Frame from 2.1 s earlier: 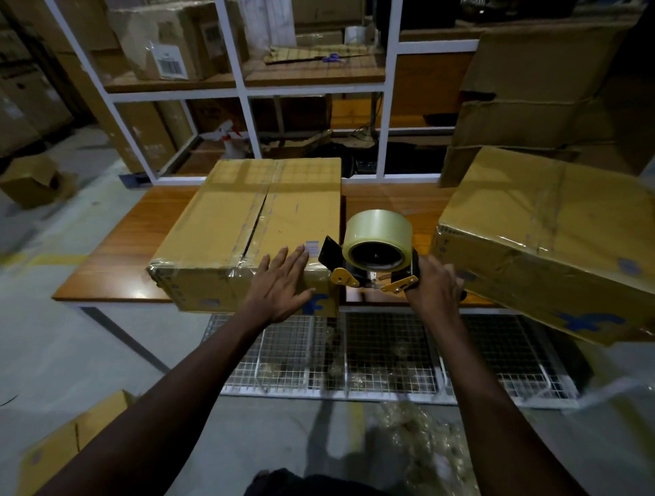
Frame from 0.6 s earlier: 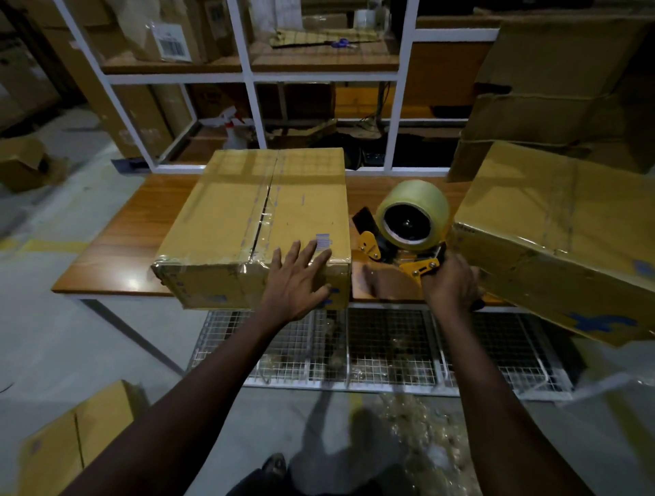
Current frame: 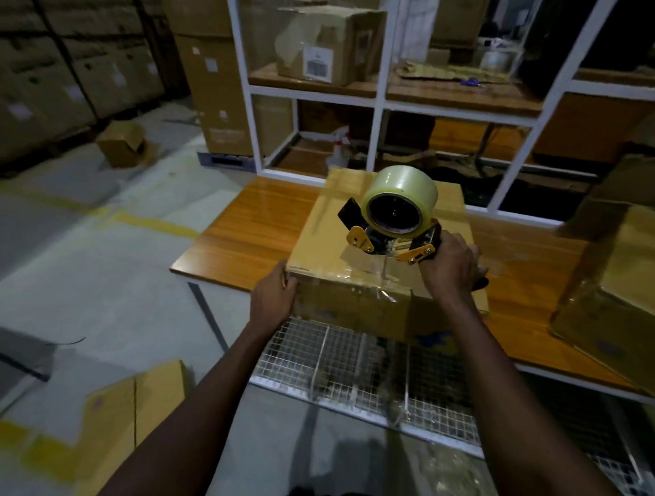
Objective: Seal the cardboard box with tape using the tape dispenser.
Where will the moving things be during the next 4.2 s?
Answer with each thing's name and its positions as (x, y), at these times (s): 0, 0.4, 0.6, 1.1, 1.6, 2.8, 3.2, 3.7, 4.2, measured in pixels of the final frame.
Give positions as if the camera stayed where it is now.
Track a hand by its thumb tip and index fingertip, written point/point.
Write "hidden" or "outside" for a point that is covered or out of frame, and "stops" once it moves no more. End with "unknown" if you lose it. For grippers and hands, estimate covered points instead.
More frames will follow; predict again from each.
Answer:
brown cardboard box with taped edges: (381, 264) (373, 257) (372, 255) (370, 258) (373, 259) (376, 246) (374, 248) (381, 249) (390, 247)
orange and black tape dispenser: (395, 225) (368, 221) (370, 220) (374, 223) (392, 220) (449, 217) (473, 228) (516, 232) (550, 235)
left hand: (296, 273)/(290, 260) (311, 305)/(281, 271) (307, 308)/(291, 275) (293, 269)/(292, 274) (298, 273)/(305, 247) (345, 301)/(378, 279) (361, 299)/(396, 280) (392, 308)/(431, 287) (430, 323)/(471, 300)
right hand: (428, 248)/(433, 247) (391, 241)/(399, 243) (391, 242)/(399, 243) (392, 250)/(402, 248) (409, 250)/(418, 248) (453, 246)/(462, 254) (474, 258)/(481, 269) (518, 271)/(525, 270) (556, 272)/(559, 274)

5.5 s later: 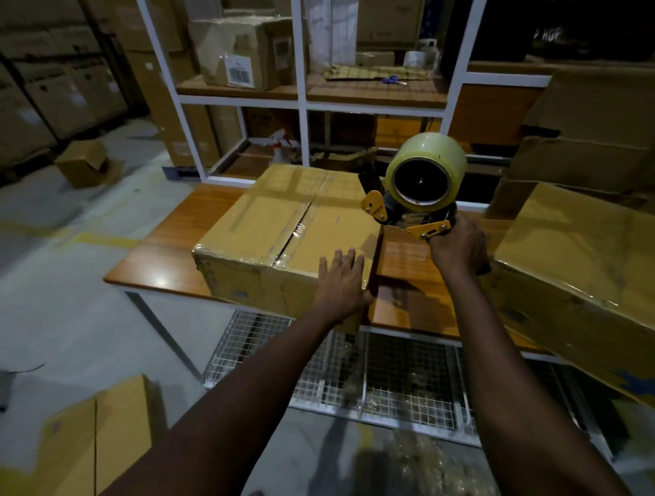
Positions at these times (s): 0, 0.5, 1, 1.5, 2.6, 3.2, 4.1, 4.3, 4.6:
brown cardboard box with taped edges: (295, 237) (261, 242) (221, 239) (222, 239) (217, 238) (209, 230) stops
orange and black tape dispenser: (420, 197) (314, 178) (259, 174) (319, 177) (234, 183) (183, 171) (171, 175) (168, 186) (160, 200)
left hand: (375, 292)/(360, 252) (289, 314)/(290, 280) (155, 281)/(138, 254) (290, 279)/(277, 245) (182, 289)/(173, 254) (130, 221)/(143, 225) (152, 223)/(152, 222) (143, 229)/(145, 229) (108, 249)/(109, 251)
right hand: (431, 227)/(438, 226) (328, 204)/(336, 203) (275, 203)/(282, 201) (332, 203)/(338, 202) (257, 204)/(262, 202) (205, 195)/(212, 190) (195, 198)/(200, 193) (194, 203)/(200, 201) (194, 212)/(198, 210)

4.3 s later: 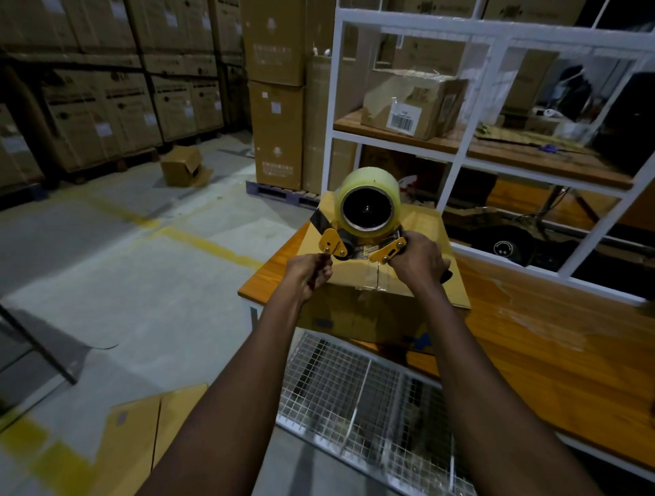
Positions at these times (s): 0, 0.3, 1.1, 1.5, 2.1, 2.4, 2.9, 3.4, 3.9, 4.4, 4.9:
brown cardboard box with taped edges: (379, 274) (379, 274) (379, 274) (379, 274) (378, 271) (380, 273) (390, 270) (407, 271) (426, 274) (435, 276) (432, 277)
orange and black tape dispenser: (365, 224) (350, 235) (332, 257) (332, 258) (337, 261) (377, 269) (400, 272) (448, 283) (511, 298) (538, 312) (565, 333)
left hand: (325, 259)/(329, 261) (281, 271)/(283, 273) (286, 275)/(281, 289) (279, 289)/(281, 270) (305, 304)/(294, 270) (307, 304)/(295, 269) (332, 300)/(315, 269) (382, 305)/(353, 275) (429, 315)/(408, 281) (456, 316)/(423, 285) (462, 326)/(442, 291)
right hand: (389, 246)/(393, 245) (384, 254)/(386, 253) (376, 274)/(378, 268) (375, 275)/(378, 269) (378, 280)/(382, 270) (406, 282)/(417, 274) (426, 286)/(431, 274) (468, 298)/(469, 287) (523, 316)/(524, 303) (547, 339)/(546, 319) (570, 358)/(569, 342)

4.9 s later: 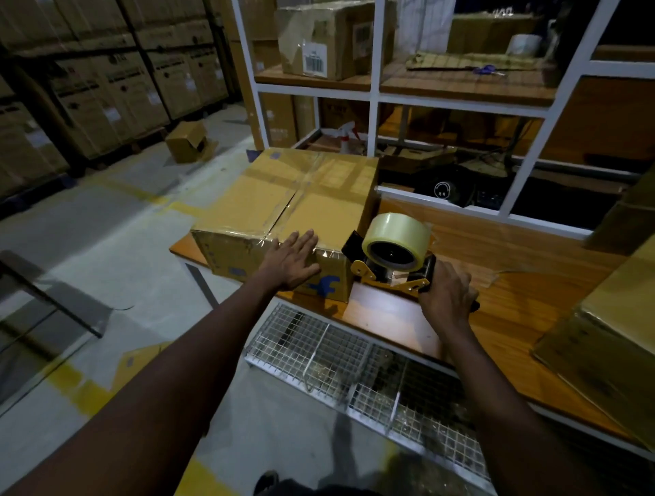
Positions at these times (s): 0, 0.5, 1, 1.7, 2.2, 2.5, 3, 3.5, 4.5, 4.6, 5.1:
brown cardboard box with taped edges: (291, 219) (280, 216) (270, 215) (270, 213) (266, 210) (269, 210) (268, 209) (256, 210) (253, 215) stops
orange and black tape dispenser: (393, 262) (381, 264) (391, 263) (391, 206) (411, 220) (412, 271) (410, 281) stops
left hand: (320, 263)/(314, 233) (325, 267)/(316, 233) (326, 269)/(314, 233) (298, 249)/(290, 228) (311, 249)/(308, 224) (328, 253)/(324, 228) (323, 253)/(322, 227) (234, 226)/(232, 208) (202, 251)/(197, 240) (199, 247)/(197, 241) (197, 236)/(192, 244)
right hand: (427, 289)/(429, 274) (407, 297)/(411, 284) (401, 300)/(402, 296) (402, 237)/(418, 234) (409, 255)/(427, 253) (410, 301)/(424, 305) (405, 309)/(435, 299) (273, 218)/(298, 201) (216, 238)/(235, 224) (216, 239)/(236, 224) (217, 239)/(236, 230)

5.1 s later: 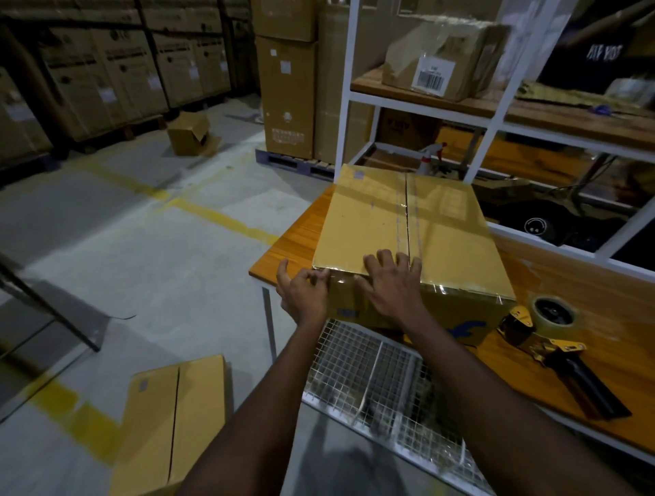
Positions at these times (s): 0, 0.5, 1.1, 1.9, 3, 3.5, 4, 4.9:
brown cardboard box with taped edges: (409, 251) (411, 248) (415, 241) (416, 235) (444, 241) (446, 244) (433, 242) (408, 237)
left hand: (327, 269)/(322, 279) (354, 275)/(352, 244) (390, 277)/(383, 248) (425, 273)/(412, 247) (488, 280)/(467, 250) (476, 282)/(466, 251) (439, 273)/(417, 244) (341, 278)/(342, 256)
right hand: (356, 275)/(369, 264) (367, 278)/(372, 261) (412, 250)/(421, 228) (467, 268)/(476, 253) (494, 287)/(490, 273) (496, 284)/(496, 270) (489, 287)/(497, 273) (448, 295)/(493, 267)

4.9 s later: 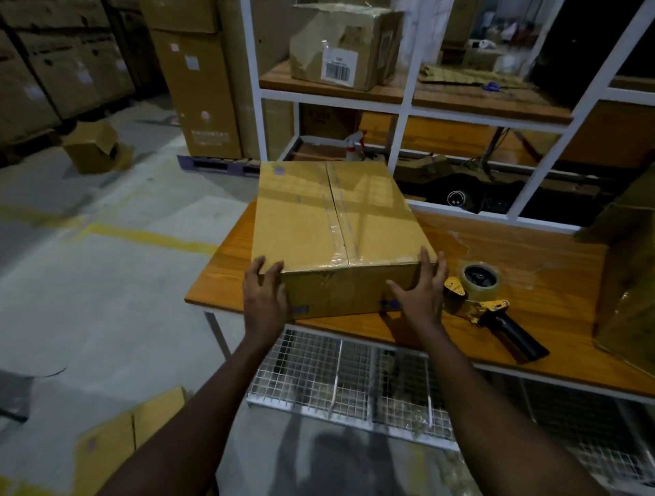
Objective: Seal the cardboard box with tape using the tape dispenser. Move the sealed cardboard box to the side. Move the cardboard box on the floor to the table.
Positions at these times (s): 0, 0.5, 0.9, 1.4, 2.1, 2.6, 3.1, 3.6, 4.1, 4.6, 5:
brown cardboard box with taped edges: (340, 235) (342, 236) (372, 239) (602, 157) outside outside outside hidden hidden hidden hidden
brown cardboard box with untaped seam: (125, 438) (125, 438) (125, 438) (125, 438) (125, 438) (125, 438) (125, 438) (125, 438) (125, 438) (125, 438) (97, 470)
left hand: (282, 288)/(278, 266) (308, 305)/(287, 266) (318, 303)/(305, 258) (491, 243)/(474, 196) outside outside (373, 275)/(339, 223) outside (40, 484)/(11, 475) (109, 490)/(86, 480) (90, 488)/(71, 481)
right hand: (388, 283)/(422, 249) (378, 298)/(406, 259) (403, 303)/(438, 262) (604, 277)/outside outside outside (413, 250)/(443, 206) (72, 386)/(81, 343) (122, 438)/(131, 415) (163, 457)/(171, 426) (139, 448)/(149, 424)

